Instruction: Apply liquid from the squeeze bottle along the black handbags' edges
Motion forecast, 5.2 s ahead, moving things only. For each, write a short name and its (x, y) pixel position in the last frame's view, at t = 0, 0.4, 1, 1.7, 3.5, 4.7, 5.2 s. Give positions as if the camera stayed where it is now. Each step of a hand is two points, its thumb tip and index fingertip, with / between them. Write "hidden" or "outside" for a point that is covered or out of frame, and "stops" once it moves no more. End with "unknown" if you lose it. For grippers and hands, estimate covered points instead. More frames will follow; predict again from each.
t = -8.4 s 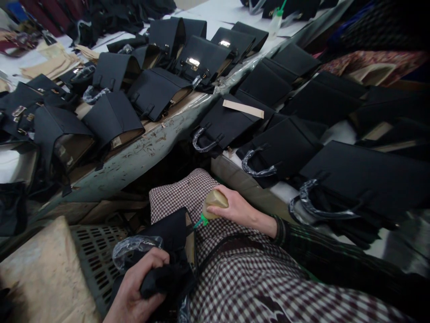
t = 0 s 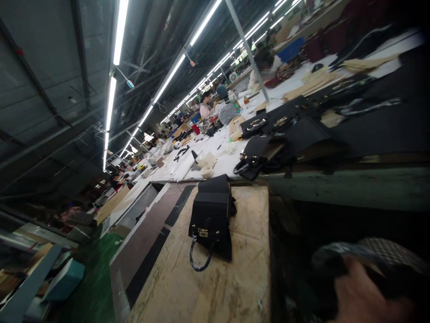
black handbag with plastic-wrapped handles: hidden (373, 294) outside outside hidden hidden hidden

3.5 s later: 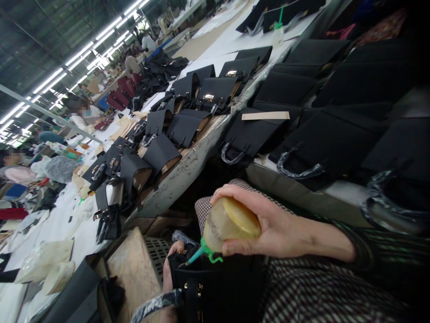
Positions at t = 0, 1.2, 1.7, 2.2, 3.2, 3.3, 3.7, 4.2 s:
squeeze bottle with green nozzle: (230, 226) (244, 235) (252, 230) (260, 217) (240, 190) (239, 190) (244, 198) (250, 209)
black handbag with plastic-wrapped handles: hidden hidden hidden (216, 274) (214, 252) (214, 253) (215, 255) (216, 257)
right hand: (221, 252)/(211, 204) (238, 260)/(229, 215) (250, 258)/(243, 209) (254, 237)/(249, 195) (236, 204)/(233, 181) (235, 204)/(232, 181) (239, 210)/(235, 189) (248, 221)/(238, 199)

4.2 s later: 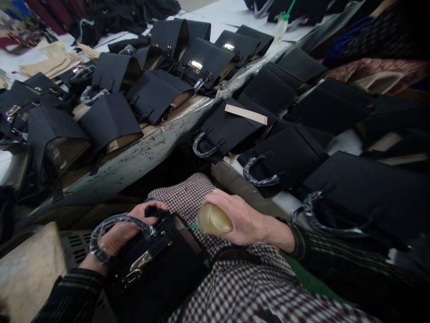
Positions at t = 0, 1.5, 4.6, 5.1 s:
squeeze bottle with green nozzle: (213, 220) (224, 238) (216, 195) (218, 205)
black handbag with plastic-wrapped handles: (160, 268) (161, 279) hidden (164, 251)
right hand: (207, 234)/(202, 206) (219, 254)/(213, 225) (208, 204)/(212, 184) (211, 208)/(214, 198)

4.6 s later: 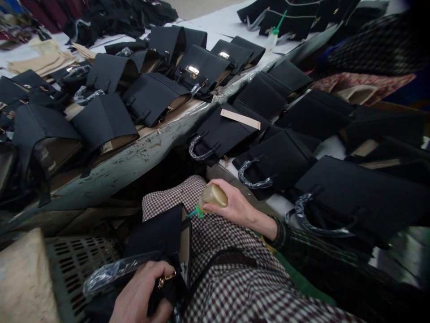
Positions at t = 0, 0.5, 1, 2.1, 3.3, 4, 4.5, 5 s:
squeeze bottle with green nozzle: (212, 197) (215, 208) (218, 207) (226, 229) (243, 222) (219, 218) (206, 251) (199, 269)
black handbag with plastic-wrapped handles: hidden (160, 257) (162, 258) (165, 258) (159, 260) outside outside outside
right hand: (204, 206)/(208, 186) (208, 211)/(211, 201) (211, 208)/(214, 196) (219, 231)/(220, 219) (246, 225)/(233, 203) (217, 221)/(211, 189) (193, 274)/(198, 219) (181, 297)/(192, 236)

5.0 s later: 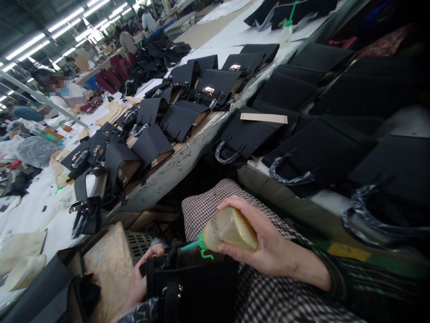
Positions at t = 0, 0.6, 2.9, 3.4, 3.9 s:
squeeze bottle with green nozzle: (228, 231) (249, 224) (284, 181) (286, 208) (212, 259)
black handbag with plastic-wrapped handles: (193, 287) (194, 280) (187, 291) outside outside
left hand: (162, 254)/(159, 262) (164, 253)/(161, 259) (150, 268)/(152, 255) (111, 312)/(106, 311) (160, 308)/(144, 296)
right hand: (219, 248)/(221, 210) (239, 233)/(240, 204) (288, 173)/(266, 174) (294, 191)/(271, 188) (204, 292)/(195, 227)

